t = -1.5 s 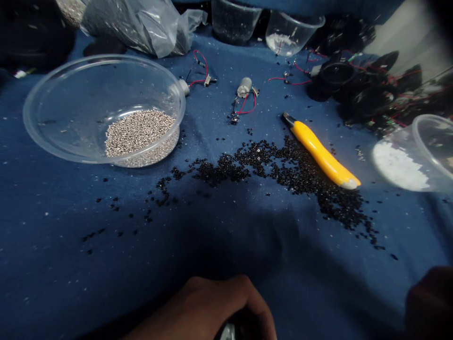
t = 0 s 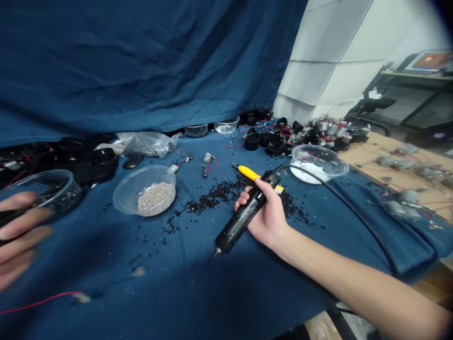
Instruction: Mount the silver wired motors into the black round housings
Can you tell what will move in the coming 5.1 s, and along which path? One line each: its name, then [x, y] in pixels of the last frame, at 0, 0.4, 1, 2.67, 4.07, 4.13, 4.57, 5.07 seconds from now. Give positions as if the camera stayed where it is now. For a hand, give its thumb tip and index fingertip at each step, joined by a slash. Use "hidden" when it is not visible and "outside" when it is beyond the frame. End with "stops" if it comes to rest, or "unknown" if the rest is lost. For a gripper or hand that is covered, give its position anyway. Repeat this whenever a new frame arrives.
black electric screwdriver: [244, 214] [241, 218] [250, 218] [244, 206] [259, 205] stops
silver wired motor: [207, 158] [207, 158] [207, 158] hidden [230, 238] [230, 238] [223, 227] [226, 228]
right hand: [256, 177]/[253, 190] [255, 186]/[248, 194] [277, 196]/[248, 199] [261, 196]/[259, 206] [306, 158]/[311, 156] [306, 158]/[310, 156] [315, 137]/[314, 138] [232, 240]/[232, 243]

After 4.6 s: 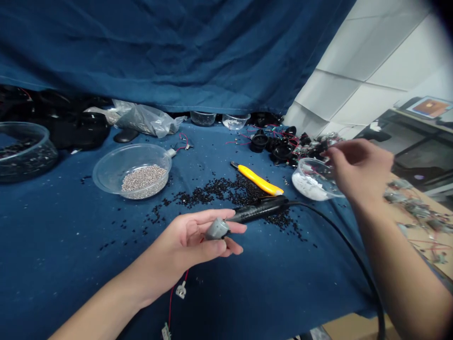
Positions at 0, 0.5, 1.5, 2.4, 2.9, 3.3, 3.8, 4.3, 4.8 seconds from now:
silver wired motor: [217, 230] [218, 231] [222, 237] [213, 228] [134, 136] [168, 191] [203, 247] [202, 251] [204, 255]
small white plastic gear: hidden hidden hidden hidden [244, 266] [227, 254] [228, 252] stops
left hand: [233, 238]/[238, 212] [234, 237]/[230, 208] [232, 244]/[231, 215] [231, 234]/[231, 212] [133, 136]/[162, 141] unknown
right hand: [328, 151]/[325, 151] [222, 245]/[222, 247] [229, 243]/[232, 254] [261, 234]/[269, 246] [252, 287]/[224, 275] [229, 278]/[206, 256] [226, 255]/[213, 252] [228, 256]/[215, 267] [223, 247]/[214, 267]

